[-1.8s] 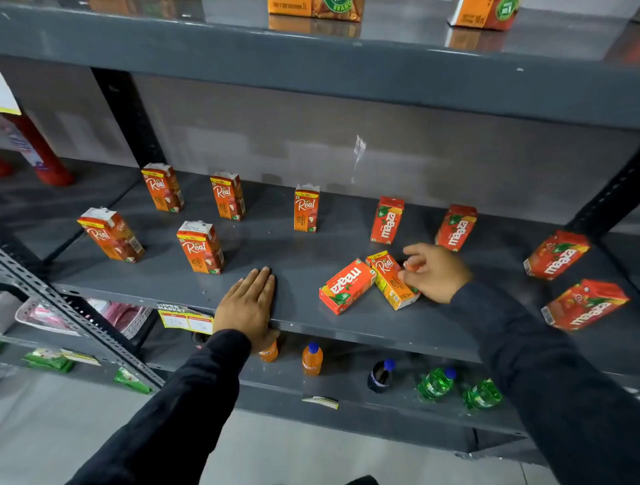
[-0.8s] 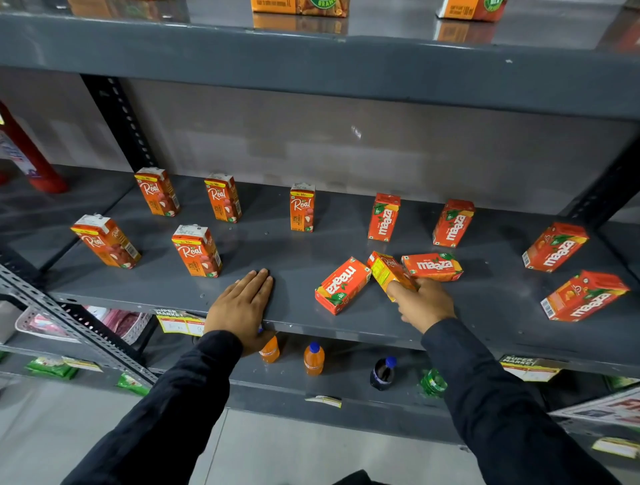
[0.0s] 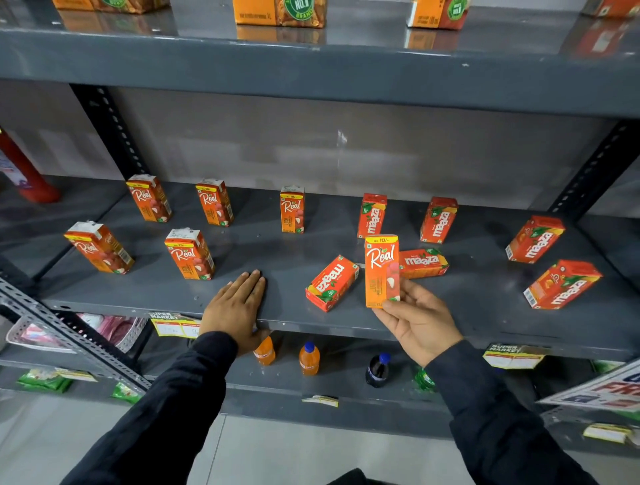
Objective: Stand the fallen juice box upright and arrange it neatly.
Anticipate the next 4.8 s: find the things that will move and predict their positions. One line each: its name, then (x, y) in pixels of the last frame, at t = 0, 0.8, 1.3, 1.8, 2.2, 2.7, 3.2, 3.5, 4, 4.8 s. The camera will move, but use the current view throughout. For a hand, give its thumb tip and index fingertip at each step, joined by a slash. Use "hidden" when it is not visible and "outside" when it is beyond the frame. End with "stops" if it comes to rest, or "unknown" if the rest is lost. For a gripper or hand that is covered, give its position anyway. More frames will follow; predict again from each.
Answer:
orange Real juice box: (382, 270) (306, 261) (281, 261) stops
red Maaza juice box: (422, 263) (422, 263) (422, 263) (422, 263) (417, 264) (416, 268) (428, 288) (427, 297) (453, 275) (463, 271)
left hand: (272, 328)/(262, 274) (257, 323)/(235, 276) (254, 326)/(235, 276) (254, 328)/(236, 277) (272, 331)/(236, 281) (271, 334)/(237, 280) stops
right hand: (381, 302)/(381, 276) (295, 294)/(302, 273) (280, 285)/(290, 263) (390, 269)/(404, 256) (440, 274)/(448, 246) (427, 292)/(426, 269) (434, 319)/(439, 275) (438, 309)/(440, 281) (455, 289)/(458, 251) (476, 273)/(493, 242)

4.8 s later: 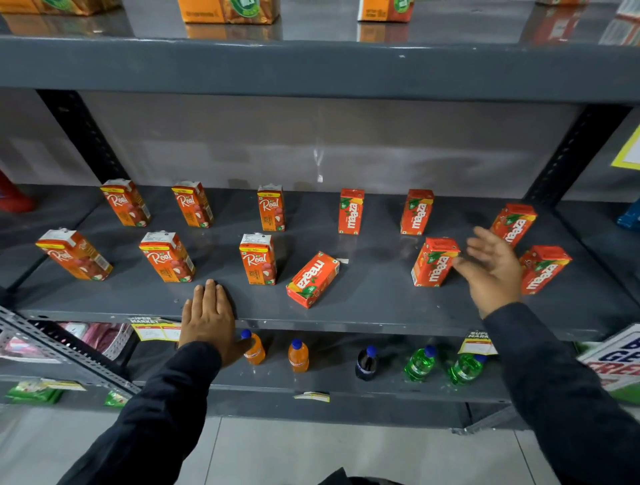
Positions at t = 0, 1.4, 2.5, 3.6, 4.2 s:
red Maaza juice box: (313, 279) (349, 286) (348, 265) (369, 256) (360, 260)
right hand: (451, 263)/(466, 231) (351, 292)/(345, 262) (341, 279)/(348, 253) (363, 250)/(369, 220) (352, 283)/(358, 263)

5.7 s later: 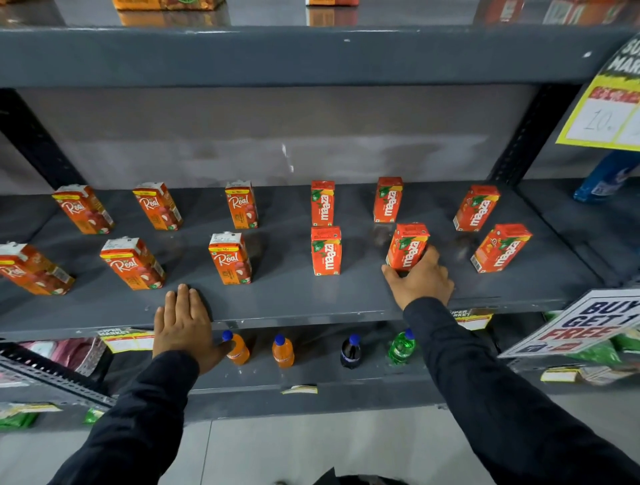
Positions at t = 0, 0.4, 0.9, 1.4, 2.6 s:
red Maaza juice box: (388, 199) (388, 199) (385, 198) (396, 199) (377, 206)
left hand: (238, 338)/(190, 287) (234, 337)/(190, 287) (238, 339)/(189, 285) (239, 338)/(190, 283) (225, 344)/(192, 286)
right hand: (385, 267)/(425, 252) (381, 262)/(438, 240) (386, 183)/(386, 171) (396, 188)/(390, 186) (235, 260)/(220, 226)

